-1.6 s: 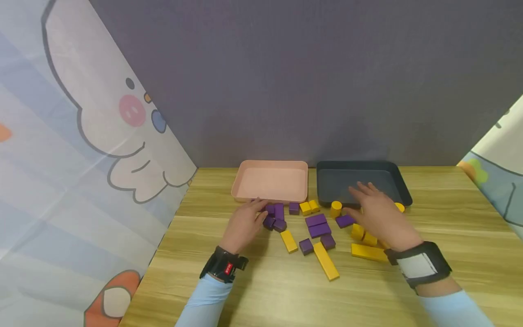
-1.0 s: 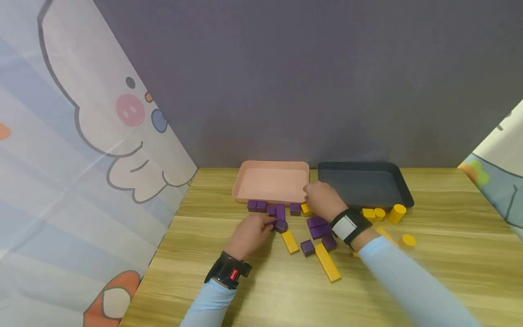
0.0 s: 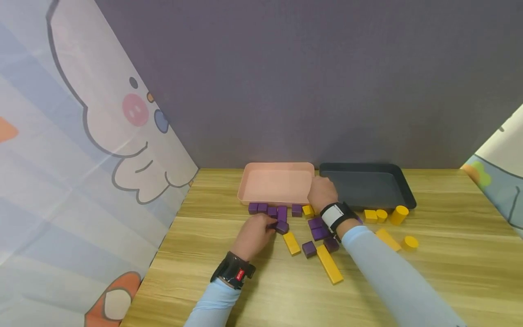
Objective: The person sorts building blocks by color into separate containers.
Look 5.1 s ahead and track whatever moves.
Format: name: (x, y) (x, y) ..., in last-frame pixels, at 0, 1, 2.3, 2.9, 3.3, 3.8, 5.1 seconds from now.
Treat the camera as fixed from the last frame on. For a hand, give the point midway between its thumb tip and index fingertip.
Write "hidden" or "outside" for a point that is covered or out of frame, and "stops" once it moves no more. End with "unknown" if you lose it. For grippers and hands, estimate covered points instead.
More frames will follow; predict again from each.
small purple cube: (271, 225) (265, 202) (263, 184) stops
small purple cube: (282, 228) (282, 228) (282, 228) (282, 228) (282, 228) (285, 231) (278, 180)
left hand: (275, 232) (270, 208) (262, 184) (277, 199) (288, 231) (285, 236) (278, 181)

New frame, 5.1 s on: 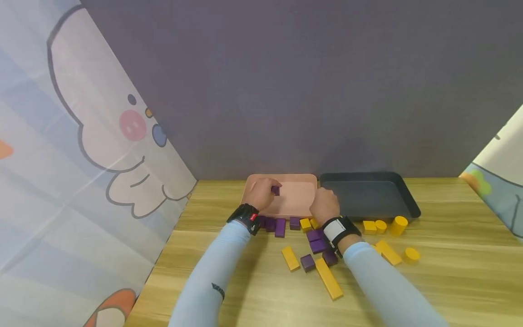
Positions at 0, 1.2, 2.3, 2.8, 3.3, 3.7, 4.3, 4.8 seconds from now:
small purple cube: hidden hidden hidden hidden hidden (252, 225) (251, 228) (262, 201)
left hand: (276, 191) (280, 199) (248, 215) (253, 231) (253, 238) (249, 235) (250, 238) (263, 205)

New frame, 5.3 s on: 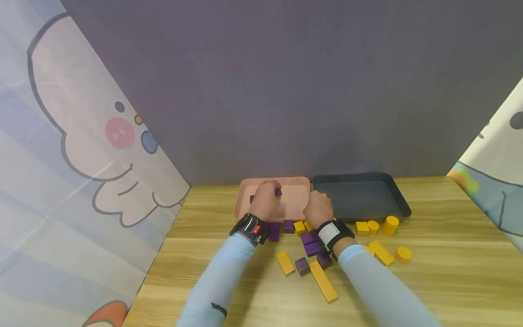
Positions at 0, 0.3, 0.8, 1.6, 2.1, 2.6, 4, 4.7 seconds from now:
left hand: (279, 193) (286, 196) (285, 201) (280, 197) (275, 197) (266, 229) (256, 239) (252, 226)

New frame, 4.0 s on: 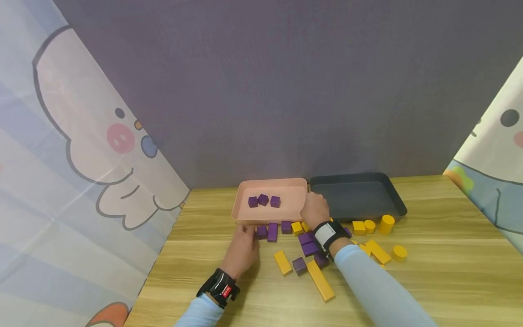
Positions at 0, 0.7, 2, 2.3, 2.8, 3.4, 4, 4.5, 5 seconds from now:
small purple cube: (253, 230) (249, 220) (267, 208) (267, 208) (264, 211) stops
left hand: (254, 239) (250, 226) (267, 215) (267, 215) (265, 209) (265, 219) (262, 242) stops

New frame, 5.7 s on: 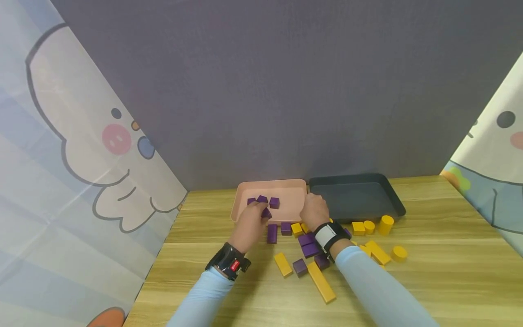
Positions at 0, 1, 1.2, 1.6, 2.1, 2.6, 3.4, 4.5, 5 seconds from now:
small purple cube: (266, 213) (279, 207) stops
small purple cube: (286, 229) (286, 229) (286, 229) (286, 229) (286, 229) (286, 229) hidden (283, 239) (279, 206)
left hand: (267, 216) (281, 209) (278, 209) (277, 207) (281, 209) (289, 228) (288, 243) (283, 245) (282, 211)

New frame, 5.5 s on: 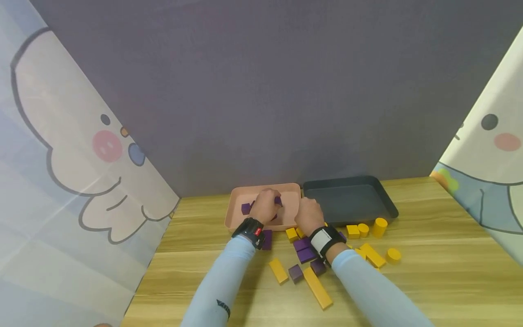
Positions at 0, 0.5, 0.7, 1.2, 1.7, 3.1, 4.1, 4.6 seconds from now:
left hand: (280, 203) (279, 205) (279, 206) (264, 195) (225, 203) (223, 228) stops
right hand: (300, 216) (302, 215) (302, 215) (301, 215) (302, 214) (308, 210) (333, 251) (333, 251)

